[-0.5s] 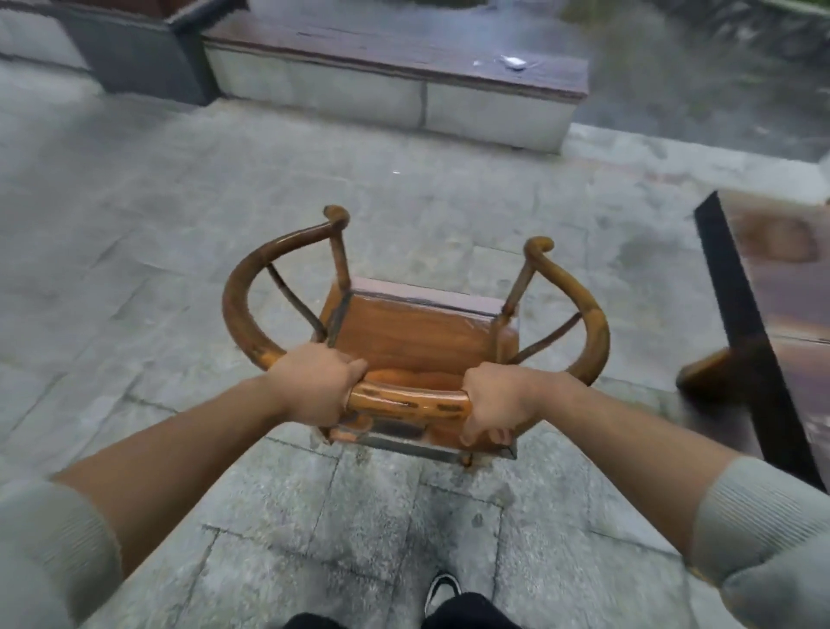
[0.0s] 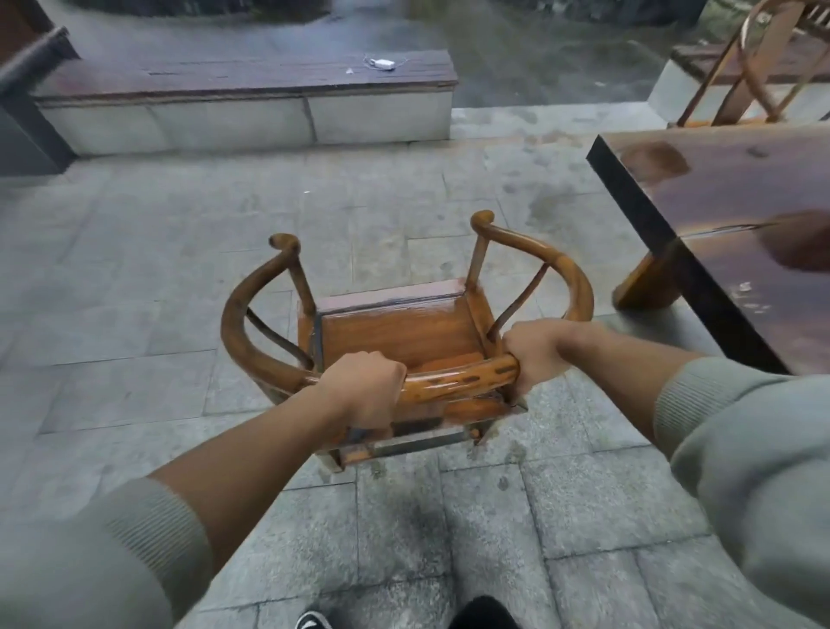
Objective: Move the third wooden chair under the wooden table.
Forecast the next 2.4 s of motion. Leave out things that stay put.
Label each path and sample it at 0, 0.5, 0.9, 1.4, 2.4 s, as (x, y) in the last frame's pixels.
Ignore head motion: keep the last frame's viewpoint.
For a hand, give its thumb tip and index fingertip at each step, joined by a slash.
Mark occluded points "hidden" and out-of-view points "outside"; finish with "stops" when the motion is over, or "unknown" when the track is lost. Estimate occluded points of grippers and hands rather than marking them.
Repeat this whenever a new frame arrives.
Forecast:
wooden horseshoe-back armchair: (399, 350) (426, 350) (409, 336) (429, 258) (484, 185)
left hand: (379, 419)/(383, 396) (387, 393)/(381, 379) (359, 370)/(351, 354) (373, 247)/(383, 236) (443, 180)/(454, 173)
right hand: (514, 399)/(525, 383) (512, 385)/(526, 373) (483, 384)/(495, 375) (438, 321)/(456, 320) (453, 229)/(467, 239)

